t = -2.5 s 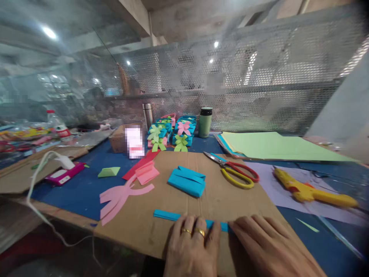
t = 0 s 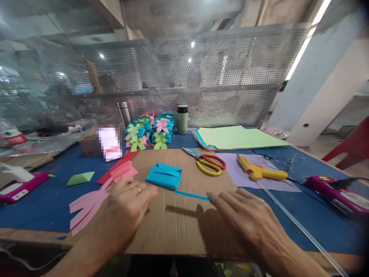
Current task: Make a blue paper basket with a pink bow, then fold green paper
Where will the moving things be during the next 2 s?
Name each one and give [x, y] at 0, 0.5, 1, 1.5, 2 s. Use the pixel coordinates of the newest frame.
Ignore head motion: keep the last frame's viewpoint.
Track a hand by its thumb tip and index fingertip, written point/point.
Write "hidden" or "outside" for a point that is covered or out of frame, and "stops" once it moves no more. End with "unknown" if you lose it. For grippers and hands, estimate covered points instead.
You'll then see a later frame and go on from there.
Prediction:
narrow blue paper strip: [204, 199] [206, 203] [205, 201] [211, 205] [192, 206]
left hand: [153, 191]/[158, 192] [166, 183]/[169, 171] [168, 189]/[168, 177] [165, 177]/[167, 166] [186, 201]/[186, 207]
right hand: [218, 206]/[210, 208] [205, 213]/[209, 207] [204, 183]/[197, 180] [219, 207]/[217, 209] [200, 209]/[203, 212]

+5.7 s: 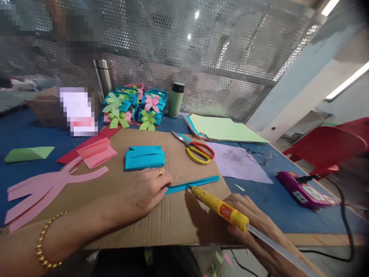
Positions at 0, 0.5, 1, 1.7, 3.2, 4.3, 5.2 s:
narrow blue paper strip: [189, 185] [188, 185] [189, 186] [189, 186] [188, 187] [183, 186] [182, 186]
yellow hot glue gun: [224, 209] [228, 203] [221, 208] [235, 205] hidden [201, 216] [179, 219]
left hand: [166, 186]/[168, 191] [166, 187]/[172, 190] [166, 187]/[174, 188] [166, 185]/[174, 189] [165, 186]/[175, 188] [149, 187]/[148, 196] [145, 188]/[146, 196]
right hand: [224, 224]/[222, 222] [230, 217]/[233, 221] [224, 222]/[227, 229] [232, 219]/[235, 225] unknown

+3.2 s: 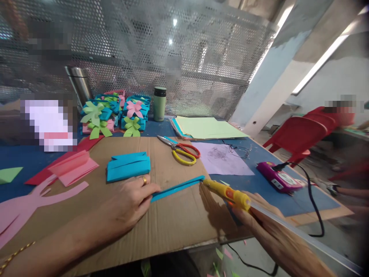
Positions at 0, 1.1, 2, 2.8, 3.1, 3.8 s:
yellow hot glue gun: hidden [200, 203] [193, 201] [195, 202] [237, 186] [227, 160]
left hand: [151, 193]/[161, 193] [134, 196]/[133, 205] [130, 198]/[131, 206] [129, 198]/[131, 206] [130, 199]/[131, 208] [127, 200]/[147, 191]

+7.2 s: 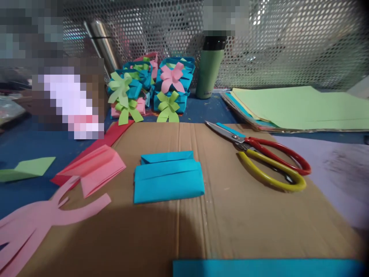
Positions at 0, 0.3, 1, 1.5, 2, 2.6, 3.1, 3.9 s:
narrow blue paper strip: [268, 269] [268, 269] [241, 218] [250, 217] [256, 217] [242, 229] [239, 237] [251, 255]

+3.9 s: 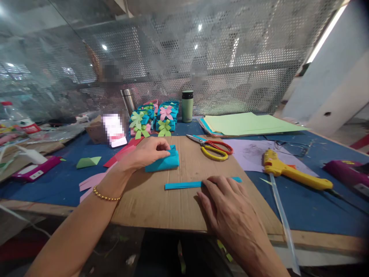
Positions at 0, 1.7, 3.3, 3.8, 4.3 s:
narrow blue paper strip: [202, 184] [214, 183] stops
folded blue paper basket body: [163, 159] [190, 184] [186, 192] stops
yellow hot glue gun: [285, 169] [285, 169] hidden hidden [272, 236]
left hand: [169, 154]/[169, 153] [188, 207]/[187, 207] [203, 227]/[197, 206] [200, 225]/[197, 210] [200, 225]/[196, 209]
right hand: [200, 191]/[201, 191] [199, 209]/[197, 213] unknown

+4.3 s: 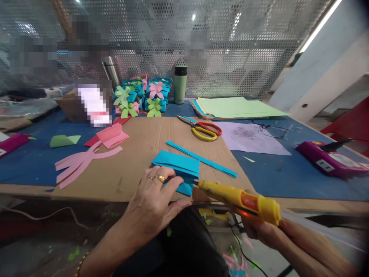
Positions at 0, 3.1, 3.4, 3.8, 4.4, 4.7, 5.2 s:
narrow blue paper strip: [202, 159] [202, 159] [202, 159] [202, 159] [203, 162] [214, 157] [208, 193]
folded blue paper basket body: [176, 170] [178, 172] [178, 171] [178, 172] [168, 170] stops
yellow hot glue gun: [247, 203] [307, 173] [263, 149] [265, 154] stops
left hand: [187, 196]/[183, 183] [177, 194]/[182, 185] [177, 195]/[182, 184] [179, 195]/[185, 184] [174, 195]/[176, 180] stops
right hand: [260, 221]/[245, 222] [296, 183]/[286, 181] [267, 153]/[262, 153] [238, 146]/[233, 151] [185, 154]/[189, 152] [197, 146]/[193, 144] [212, 202]/[192, 189]

